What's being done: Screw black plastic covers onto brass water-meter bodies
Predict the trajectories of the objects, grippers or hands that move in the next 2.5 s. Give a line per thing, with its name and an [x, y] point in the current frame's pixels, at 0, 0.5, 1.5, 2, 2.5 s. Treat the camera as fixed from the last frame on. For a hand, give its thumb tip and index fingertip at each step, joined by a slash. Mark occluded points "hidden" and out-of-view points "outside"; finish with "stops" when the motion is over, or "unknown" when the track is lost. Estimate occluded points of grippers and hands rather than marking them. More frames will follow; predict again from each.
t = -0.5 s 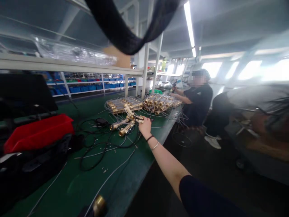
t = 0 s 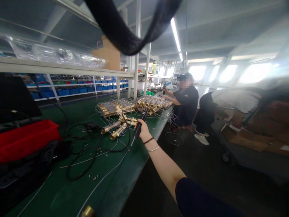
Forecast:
black electric screwdriver: [140, 125] [98, 149] [18, 202] hidden hidden
right hand: [137, 117]/[135, 119] [96, 136]/[94, 132] outside unknown

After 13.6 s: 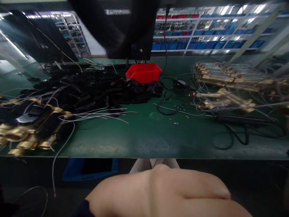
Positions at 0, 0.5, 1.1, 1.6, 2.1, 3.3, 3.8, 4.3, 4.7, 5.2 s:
brass meter body with silver plate and wires: hidden [169, 125] [154, 134] [156, 134] [149, 131] stops
black plastic cover: hidden hidden hidden hidden hidden [151, 106] [141, 103] [138, 107] [142, 110] [144, 115]

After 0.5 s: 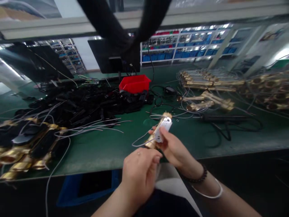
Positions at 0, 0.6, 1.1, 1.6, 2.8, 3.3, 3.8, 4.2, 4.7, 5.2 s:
brass meter body with silver plate and wires: [160, 130] [149, 140] [151, 140] [144, 138] stops
black plastic cover: hidden hidden hidden hidden [143, 113] [133, 112] [130, 116] [135, 118] [137, 122] [137, 122]
left hand: [155, 165]/[158, 167] [145, 150]/[147, 145] [144, 149]/[145, 143] [134, 144]/[138, 137] [139, 116]/[139, 111] [128, 110]/[128, 105] [124, 109]/[131, 103] [135, 112]/[138, 112] [137, 111]/[141, 116] [136, 111]/[142, 116]
right hand: [161, 126]/[155, 129] [157, 129]/[160, 138] [147, 108]/[143, 100] [184, 89]/[181, 89] [155, 107]/[152, 113] [155, 112]/[152, 114] [155, 114]/[153, 115] [153, 115]/[151, 117] [150, 120]/[148, 120] [149, 121]/[147, 122]

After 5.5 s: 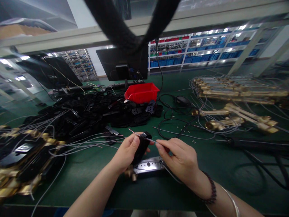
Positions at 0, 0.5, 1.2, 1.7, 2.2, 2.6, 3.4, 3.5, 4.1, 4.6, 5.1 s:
brass meter body with silver plate and wires: [149, 166] [149, 166] [149, 166] [149, 166] [149, 166] [149, 166] [147, 166] [148, 167] [148, 165] [146, 165] [147, 160]
black plastic cover: [141, 148] [141, 148] [143, 143] [153, 146] [168, 134] [164, 138] [157, 144] [154, 146] [149, 158] [147, 160] [145, 151]
left hand: [141, 134]/[148, 136] [140, 134]/[147, 137] [147, 140]/[148, 135] [159, 148]/[159, 136] [172, 143]/[166, 129] [167, 133]/[158, 138] [158, 151]/[160, 153] [154, 154]/[156, 151] [139, 163]/[144, 161] [135, 165]/[134, 148] [137, 156]/[135, 145]
right hand: [158, 144]/[156, 145] [156, 148]/[153, 148] [160, 145]/[155, 142] [159, 144]/[164, 147] [180, 124]/[179, 125] [180, 135]/[173, 125] [174, 163]/[159, 145] [173, 166]/[158, 148] [165, 172]/[154, 153] [162, 173]/[151, 155] [153, 142]/[152, 149]

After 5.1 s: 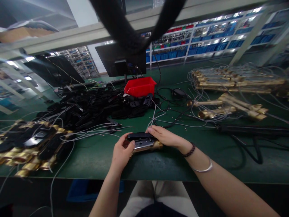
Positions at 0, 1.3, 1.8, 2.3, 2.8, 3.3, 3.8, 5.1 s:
brass meter body with silver plate and wires: [143, 145] [138, 154] [141, 151] [144, 149] [146, 150] [144, 150] [147, 149] [143, 147]
black plastic cover: [141, 137] [138, 149] [141, 147] [143, 147] [144, 147] [143, 148] [144, 147] [141, 145]
left hand: [134, 141]/[132, 133] [131, 158]/[136, 146] [130, 146]/[135, 138] [140, 149]/[140, 140] [143, 151]/[144, 141] [142, 150]/[144, 141] [143, 150]/[144, 140] [140, 145]/[137, 133]
right hand: [147, 129]/[147, 135] [151, 152]/[140, 144] [157, 148]/[141, 145] [176, 138]/[174, 133] [157, 145]/[158, 147] [154, 147]/[152, 149] [173, 140]/[174, 141] [233, 118]/[256, 121]

